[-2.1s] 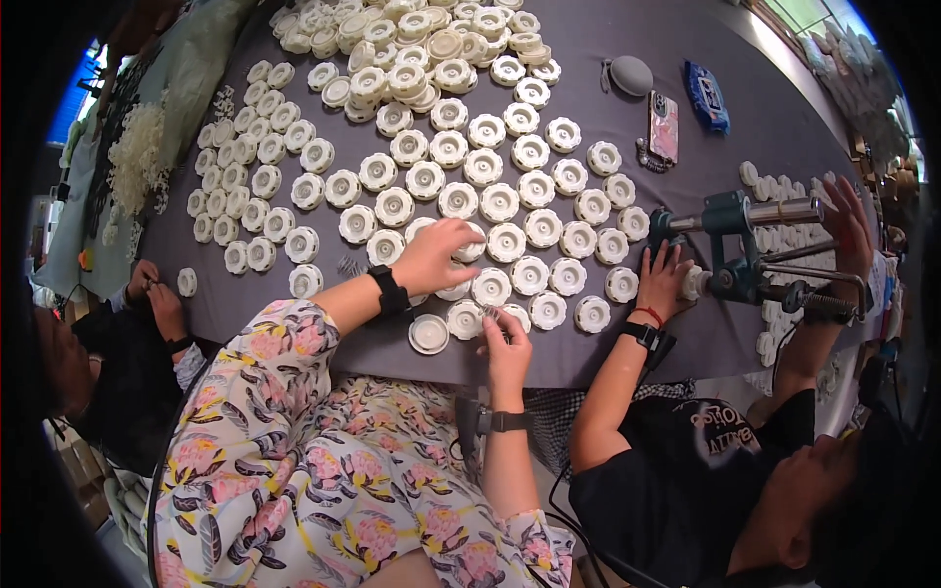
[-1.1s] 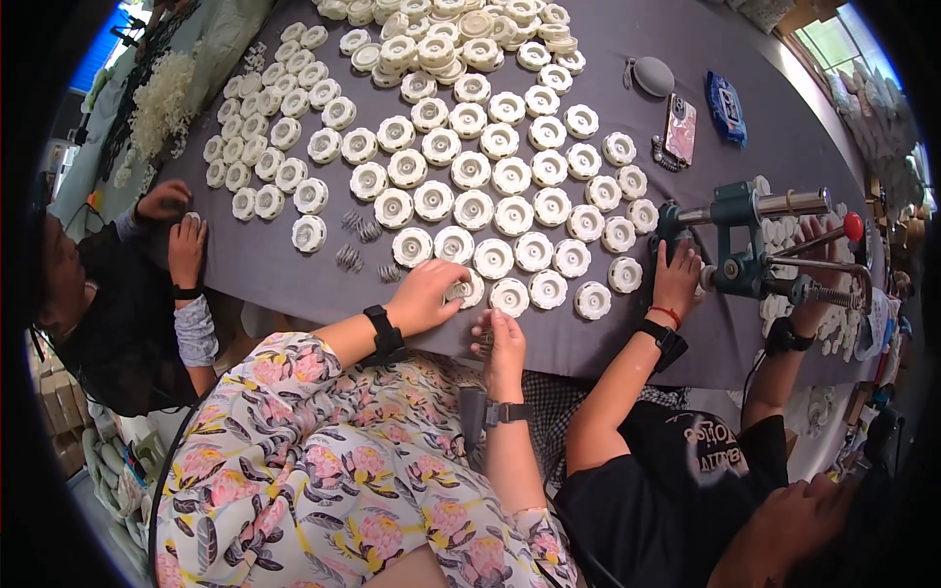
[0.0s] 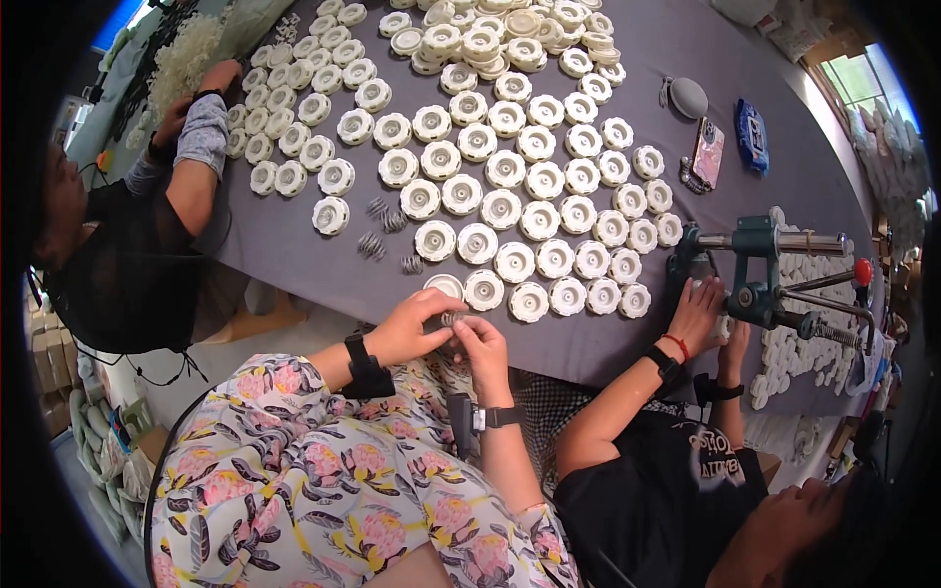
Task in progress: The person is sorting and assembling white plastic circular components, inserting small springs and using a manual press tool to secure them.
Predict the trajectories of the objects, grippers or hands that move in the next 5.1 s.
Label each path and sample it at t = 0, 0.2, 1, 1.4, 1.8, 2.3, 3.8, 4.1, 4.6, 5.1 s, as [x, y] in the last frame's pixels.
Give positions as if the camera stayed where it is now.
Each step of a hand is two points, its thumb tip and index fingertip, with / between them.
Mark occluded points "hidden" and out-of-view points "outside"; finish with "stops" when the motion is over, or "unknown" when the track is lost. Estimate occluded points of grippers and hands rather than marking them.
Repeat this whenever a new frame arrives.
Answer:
white plastic scalloped disc: [443, 291] [443, 291] [439, 292] [421, 294] [418, 283] stops
bunch of small metal springs: [462, 332] [459, 338] [447, 323] [446, 325] [452, 323] [438, 317] [462, 303] [462, 298] [513, 318] [490, 309]
small metal spring: [448, 319] [434, 303] [383, 290] [405, 291] [411, 287] hidden hidden hidden [411, 279] [411, 279]
small metal spring: hidden hidden hidden hidden hidden [418, 311] [453, 291] [457, 289] [483, 248] [466, 237]
left hand: [450, 331]/[458, 310] [434, 316]/[440, 295] [403, 289]/[403, 280] [404, 296]/[403, 280] [413, 296]/[416, 278] [429, 327]/[439, 306] [453, 305]/[440, 287] [454, 307]/[441, 292] [489, 260]/[486, 248] [482, 303]/[497, 288]
right hand: [462, 321]/[453, 320] [461, 319]/[454, 317] [440, 315]/[443, 312] [444, 306]/[443, 302] [461, 309]/[457, 301] [453, 303]/[446, 292] [474, 290]/[464, 286] [476, 286]/[464, 287] [532, 312]/[523, 309] [491, 296]/[493, 287]

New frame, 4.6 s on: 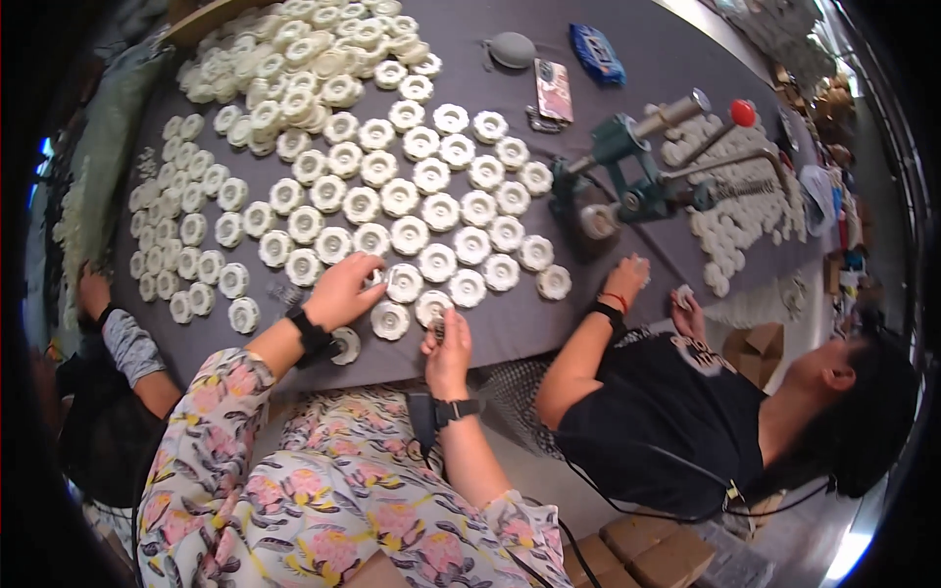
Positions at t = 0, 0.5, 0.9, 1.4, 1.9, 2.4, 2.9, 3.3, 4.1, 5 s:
bunch of small metal springs: [440, 326] [415, 330] [419, 335] [415, 330] [455, 338] [443, 341] [457, 333] [456, 348] [458, 350] [486, 348]
small metal spring: [373, 278] [353, 276] stops
small metal spring: hidden [396, 313] [390, 287] [391, 278] stops
small metal spring: hidden hidden hidden [390, 324] [418, 308] stops
small metal spring: hidden hidden hidden hidden hidden [431, 332] [412, 310] [459, 283] [453, 284] [449, 287]
left hand: [385, 286]/[378, 277] [399, 326]/[405, 305] [395, 297]/[393, 286] [392, 336]/[399, 320] [417, 320]/[424, 300] [436, 353]/[444, 330] [418, 306]/[417, 311] [457, 290]/[465, 273] [451, 296]/[453, 278] [448, 283]/[445, 294]
right hand: [452, 310]/[443, 313] [407, 317]/[407, 309] [427, 324]/[423, 317] [406, 332]/[407, 320] [445, 333]/[452, 322] [449, 327]/[444, 323] [448, 330]/[452, 319] [461, 338]/[459, 331] [467, 336]/[463, 328] [475, 346]/[487, 333]

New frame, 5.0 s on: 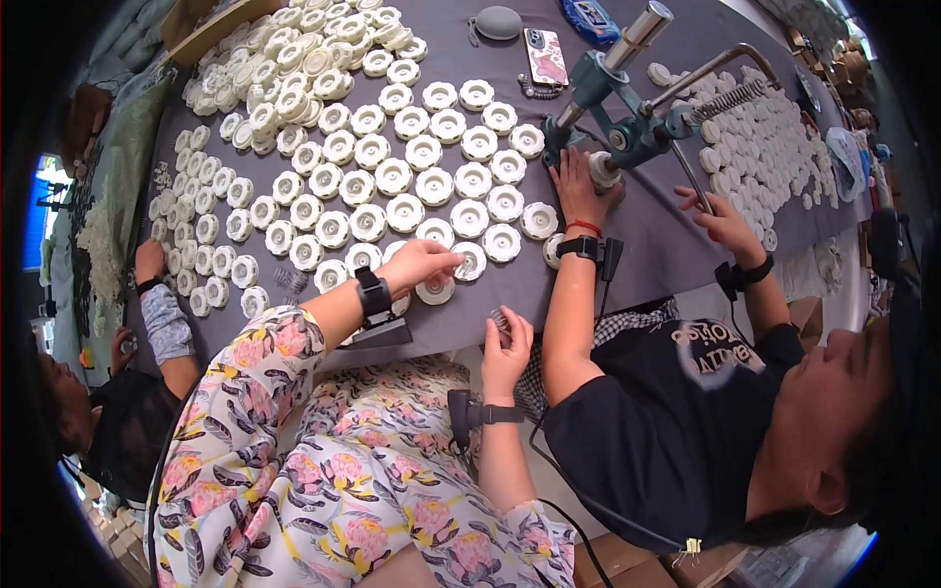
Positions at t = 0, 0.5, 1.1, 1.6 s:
small metal spring: [462, 265] [503, 239] [491, 247] [479, 255]
left hand: [460, 260]/[458, 271] [500, 246]/[513, 229] [497, 249]/[504, 234] [495, 314]/[505, 291]
right hand: [490, 322]/[501, 308] [478, 330]/[486, 318] [480, 327]/[489, 315] [513, 304]/[503, 297]

